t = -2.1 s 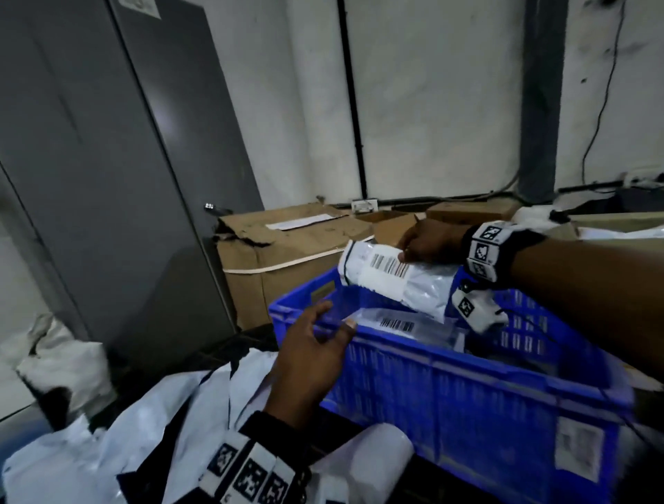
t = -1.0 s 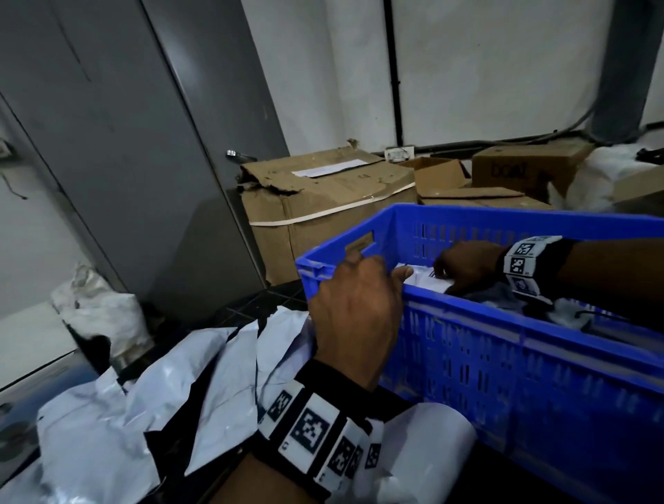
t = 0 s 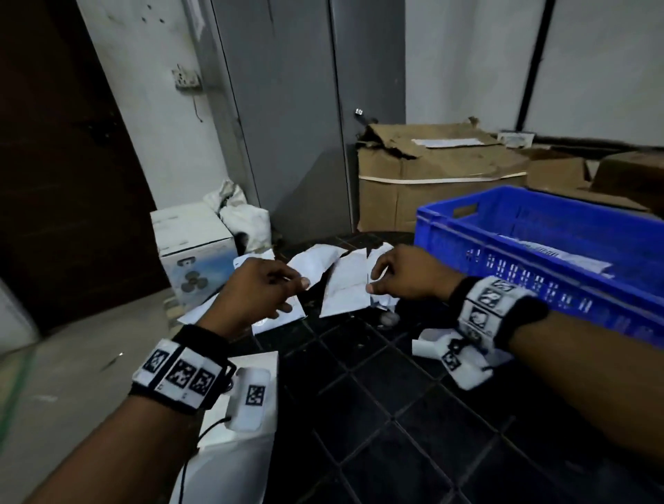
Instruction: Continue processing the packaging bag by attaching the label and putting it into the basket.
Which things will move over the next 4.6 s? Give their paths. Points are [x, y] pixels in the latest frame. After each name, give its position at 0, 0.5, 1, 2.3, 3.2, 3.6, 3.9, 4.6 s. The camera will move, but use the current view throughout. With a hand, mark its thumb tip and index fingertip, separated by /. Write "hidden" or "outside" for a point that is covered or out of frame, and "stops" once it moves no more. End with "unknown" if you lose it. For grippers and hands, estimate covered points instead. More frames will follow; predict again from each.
white packaging bag: [347, 283] [343, 284] [375, 440] outside outside stops
white barcode label: hidden hidden hidden hidden hidden [224, 467] [240, 448] [247, 497]
folded strip of label paper: [237, 436] [237, 436] [237, 436] [237, 436] [238, 477] [230, 464] [246, 459] outside
left hand: [306, 282]/[301, 286] [280, 320]/[282, 324] [340, 386]/[336, 367] outside/[381, 452] [234, 452]/[252, 404] [220, 330]/[244, 311] [236, 316]/[257, 302] outside/[275, 489]
right hand: [367, 289]/[377, 284] [360, 296]/[368, 296] [435, 431]/[421, 422] outside/[451, 482] [251, 463]/[277, 440] [231, 470]/[256, 453] [248, 466]/[245, 473] outside

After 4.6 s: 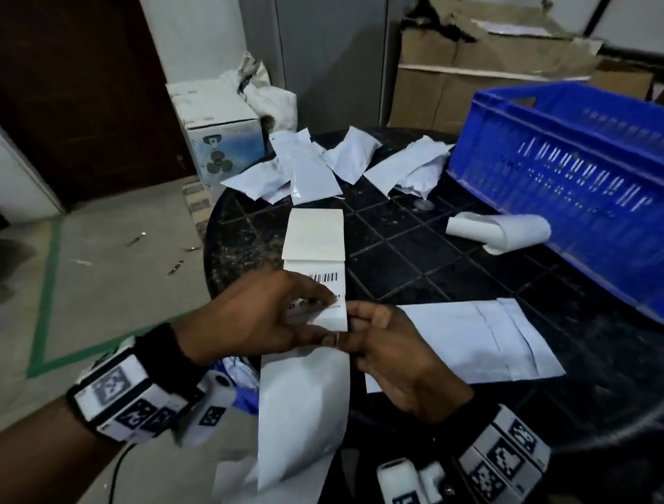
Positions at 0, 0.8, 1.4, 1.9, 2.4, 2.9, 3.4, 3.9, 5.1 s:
white barcode label: [316, 296] [320, 300] [258, 226] [327, 132] [513, 277] [513, 332] [492, 310] [448, 320] [440, 322]
folded strip of label paper: [307, 348] [295, 352] [298, 347] [290, 312] stops
left hand: [334, 337]/[337, 295] [326, 305]/[325, 308] [242, 163]/[239, 173] [293, 63]/[290, 80] [526, 218]/[513, 153] [471, 231]/[451, 170] [446, 250]/[416, 278] [427, 322]/[419, 316] [421, 319]/[409, 311]
right hand: [330, 347]/[319, 319] [318, 319]/[318, 319] [335, 356]/[337, 335] [356, 318]/[377, 304] [566, 208]/[475, 239] [544, 323]/[509, 288] [504, 307]/[498, 291] [474, 317]/[477, 297] [478, 357]/[483, 332]

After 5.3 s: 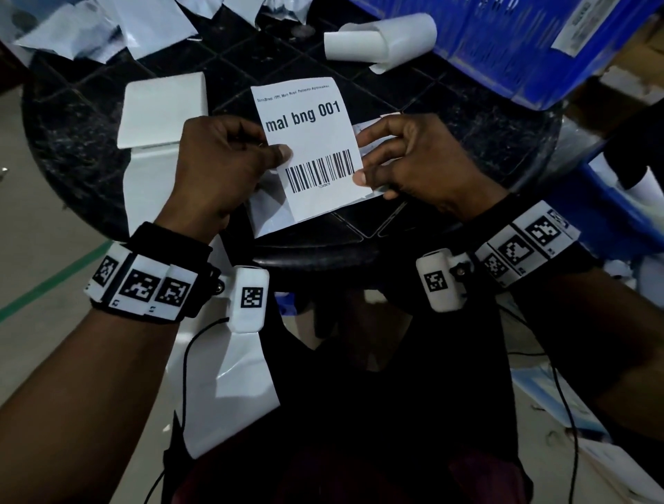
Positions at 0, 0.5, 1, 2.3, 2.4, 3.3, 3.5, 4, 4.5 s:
white packaging bag: [280, 204] [280, 204] [280, 204] [340, 149] [342, 148] [334, 143] [337, 141] [307, 167] [331, 165]
white barcode label: [311, 149] [311, 150] [311, 153] [308, 151] [308, 151] [306, 157] [310, 161] [298, 159] [310, 173]
left hand: [288, 147]/[276, 145] [294, 160]/[277, 151] [314, 198]/[281, 151] [308, 196]/[274, 147] [308, 196]/[274, 148] [316, 209]/[237, 98] [314, 211]/[243, 99] [287, 173]/[246, 117] [257, 162]/[240, 177]
right hand: [355, 177]/[359, 152] [354, 182]/[359, 158] [353, 180]/[356, 153] [340, 196]/[358, 141] [346, 195]/[360, 142] [323, 191]/[356, 116] [327, 203]/[358, 121] [283, 185]/[307, 129] [378, 140]/[389, 99]

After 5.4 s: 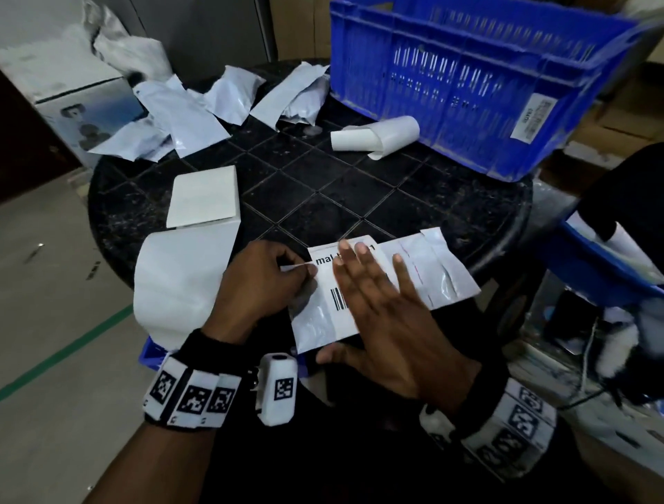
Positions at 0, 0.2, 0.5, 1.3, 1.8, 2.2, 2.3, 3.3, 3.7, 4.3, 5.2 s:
white packaging bag: [384, 286] [383, 285] [380, 285] [384, 278] [380, 280] [381, 279] [383, 280] [368, 255] [380, 253] [374, 246] [377, 282]
white barcode label: [342, 286] [342, 286] [351, 281] [341, 280] [353, 277] [347, 281] [357, 279] [347, 237] [352, 238] [348, 244] [361, 277]
left hand: [315, 263]/[304, 276] [314, 262]/[300, 272] [315, 261]/[303, 271] [315, 260]/[304, 268] [315, 260]/[303, 267] [316, 260]/[303, 269] [318, 260]/[306, 268] [275, 207]/[268, 203] [349, 231]/[337, 200] [357, 224]/[340, 218] [332, 224]/[290, 251]
right hand: [317, 351]/[340, 262] [322, 361]/[350, 271] [344, 331]/[377, 253] [314, 349]/[340, 258] [350, 315]/[380, 243] [331, 344]/[363, 266] [364, 320]/[389, 255] [391, 233]/[393, 142] [380, 229]/[382, 117] [382, 219]/[380, 161] [389, 217]/[397, 228]

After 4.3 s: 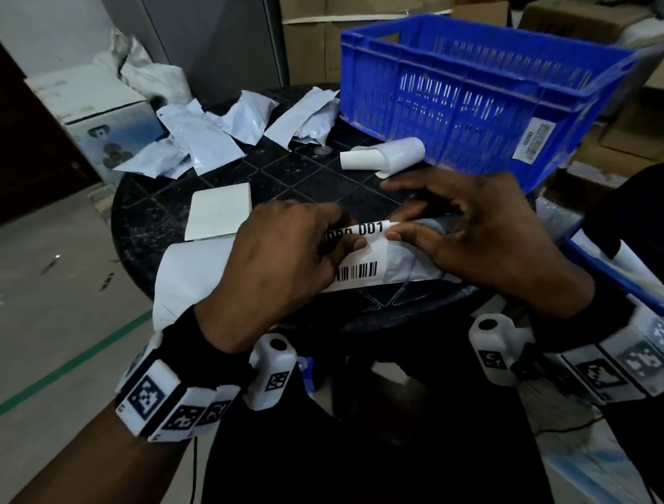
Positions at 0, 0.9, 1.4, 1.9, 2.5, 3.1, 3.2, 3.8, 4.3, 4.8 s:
white packaging bag: [382, 260] [385, 294] [374, 289] [385, 275] [372, 276] [372, 294] [372, 293] [411, 107] outside [455, 66]
white barcode label: [358, 258] [369, 289] [356, 285] [350, 292] [362, 282] [361, 293] [369, 293] [402, 96] outside [440, 55]
left hand: [366, 239]/[350, 234] [342, 238]/[303, 263] [336, 253]/[317, 234] [356, 312]/[351, 254] [370, 317]/[356, 249] [353, 290]/[330, 258] [357, 293]/[334, 264] [383, 111]/[373, 95] [417, 5]/outside [414, 40]/[404, 47]
right hand: [390, 235]/[388, 181] [396, 233]/[404, 243] [380, 246]/[376, 247] [333, 319]/[346, 261] [346, 298]/[361, 244] [396, 301]/[414, 237] [388, 300]/[399, 237] [427, 93]/[419, 78] outside [457, 50]/[468, 50]

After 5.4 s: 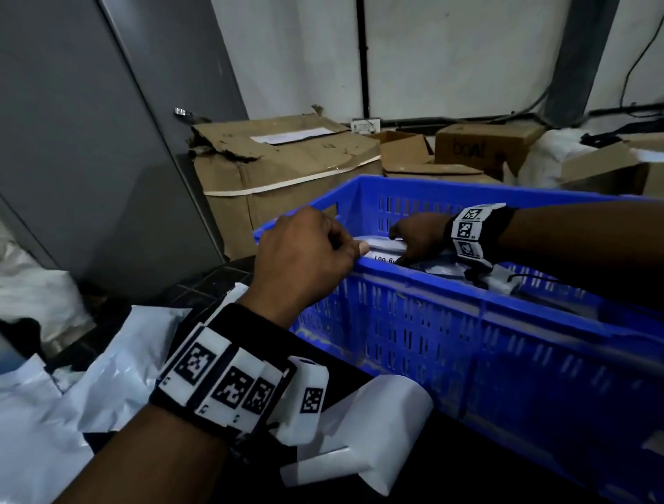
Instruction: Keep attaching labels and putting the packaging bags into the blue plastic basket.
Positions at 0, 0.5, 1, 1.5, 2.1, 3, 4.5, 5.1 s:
white packaging bag: [386, 245] [438, 266] [438, 266] [438, 266] [438, 266] [438, 266] hidden hidden
white packaging bag: [207, 351] [207, 351] [207, 351] [207, 351] [202, 351] outside outside hidden
white barcode label: [378, 244] [392, 251] hidden hidden hidden hidden hidden hidden
left hand: [365, 236]/[349, 250] [357, 257]/[343, 241] outside outside outside outside outside unknown
right hand: [392, 266]/[398, 236] [378, 215]/[384, 193] outside/[174, 439] [201, 424]/[212, 432] [192, 339]/[234, 324] outside unknown

